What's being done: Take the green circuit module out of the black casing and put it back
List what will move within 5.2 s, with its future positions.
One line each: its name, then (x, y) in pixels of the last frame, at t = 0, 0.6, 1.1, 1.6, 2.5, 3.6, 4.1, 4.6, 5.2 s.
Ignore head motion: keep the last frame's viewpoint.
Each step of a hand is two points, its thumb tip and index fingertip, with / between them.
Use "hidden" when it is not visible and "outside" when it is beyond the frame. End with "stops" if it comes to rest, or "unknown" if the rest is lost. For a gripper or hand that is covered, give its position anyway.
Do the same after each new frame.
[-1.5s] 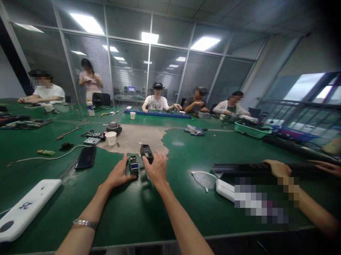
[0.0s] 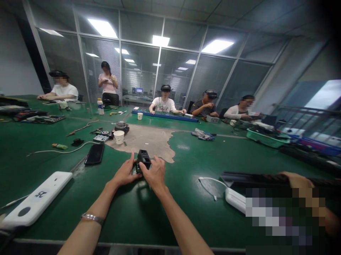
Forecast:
black plastic casing: (143, 159) (140, 163) (143, 158) (161, 163) (154, 158) (141, 163) (143, 157) (160, 164) (159, 165)
right hand: (142, 163)/(148, 162) (136, 171)/(145, 168) (142, 161)/(148, 160) (159, 167)/(164, 166) (153, 163)/(158, 162) (136, 170)/(146, 168) (142, 161)/(147, 160) (159, 168)/(164, 168) (155, 172)/(164, 168)

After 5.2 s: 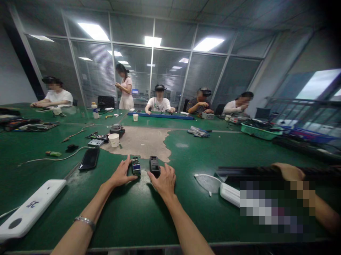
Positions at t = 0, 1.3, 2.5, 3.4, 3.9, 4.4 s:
black plastic casing: (154, 165) (135, 163) (156, 165) (139, 160) (138, 158) (137, 163)
right hand: (150, 172)/(159, 168) (130, 170)/(141, 166) (153, 172)/(163, 166) (136, 164)/(142, 162) (135, 163)/(141, 160) (133, 170)/(144, 162)

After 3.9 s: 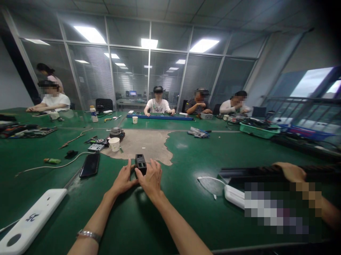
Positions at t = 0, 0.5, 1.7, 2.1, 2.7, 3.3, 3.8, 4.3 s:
black plastic casing: (141, 163) (140, 168) (157, 167) (157, 168) (145, 164) (140, 167) (140, 168) (150, 159)
right hand: (138, 168)/(144, 165) (136, 176)/(147, 167) (156, 173)/(160, 170) (155, 175)/(164, 169) (145, 168)/(149, 166) (137, 172)/(144, 170) (137, 175)/(144, 171) (148, 166)/(154, 162)

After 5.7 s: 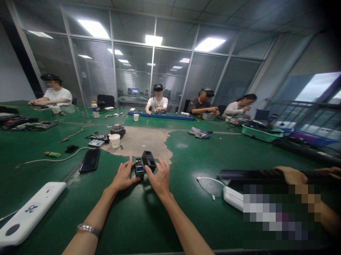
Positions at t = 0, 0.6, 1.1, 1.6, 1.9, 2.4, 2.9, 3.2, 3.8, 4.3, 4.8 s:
black plastic casing: (149, 161) (140, 162) (139, 166) (141, 160) (156, 162) (154, 167) (157, 166) (144, 160) (139, 165) (139, 165) (160, 164)
right hand: (148, 166)/(153, 164) (138, 167)/(144, 165) (136, 173)/(144, 169) (140, 166)/(145, 164) (155, 167)/(160, 165) (151, 175)/(161, 170) (155, 171)/(160, 171) (143, 168)/(149, 167) (136, 173)/(144, 170) (136, 168)/(143, 167) (159, 168)/(163, 169)

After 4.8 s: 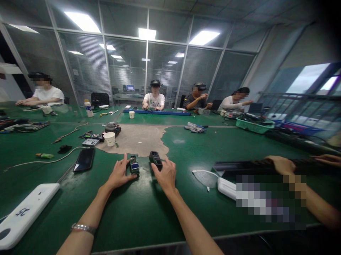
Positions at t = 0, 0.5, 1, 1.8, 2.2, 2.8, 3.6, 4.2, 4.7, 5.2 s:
black plastic casing: (156, 160) (155, 163) (155, 163) (135, 158) (134, 162) (133, 160) (156, 163) (156, 162) (137, 159) (134, 160)
right hand: (154, 164)/(159, 164) (151, 170)/(161, 166) (155, 169)/(160, 168) (133, 164)/(140, 163) (131, 169)/(139, 167) (132, 166)/(138, 165) (153, 170)/(161, 168) (155, 169)/(160, 167) (139, 163)/(142, 161) (133, 164)/(139, 164)

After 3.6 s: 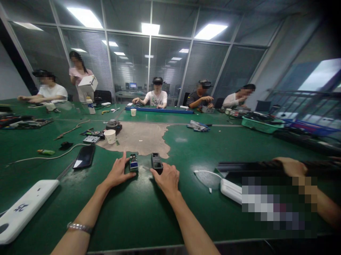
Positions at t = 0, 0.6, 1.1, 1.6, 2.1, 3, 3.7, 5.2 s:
black plastic casing: (156, 162) (156, 161) (137, 157) (134, 158) (132, 161) (158, 157) (156, 163) (134, 157)
right hand: (153, 169)/(161, 167) (155, 168)/(160, 166) (138, 161)/(141, 160) (132, 162)/(138, 162) (129, 169)/(138, 166) (159, 160)/(163, 161) (156, 167)/(166, 163) (132, 162)/(139, 162)

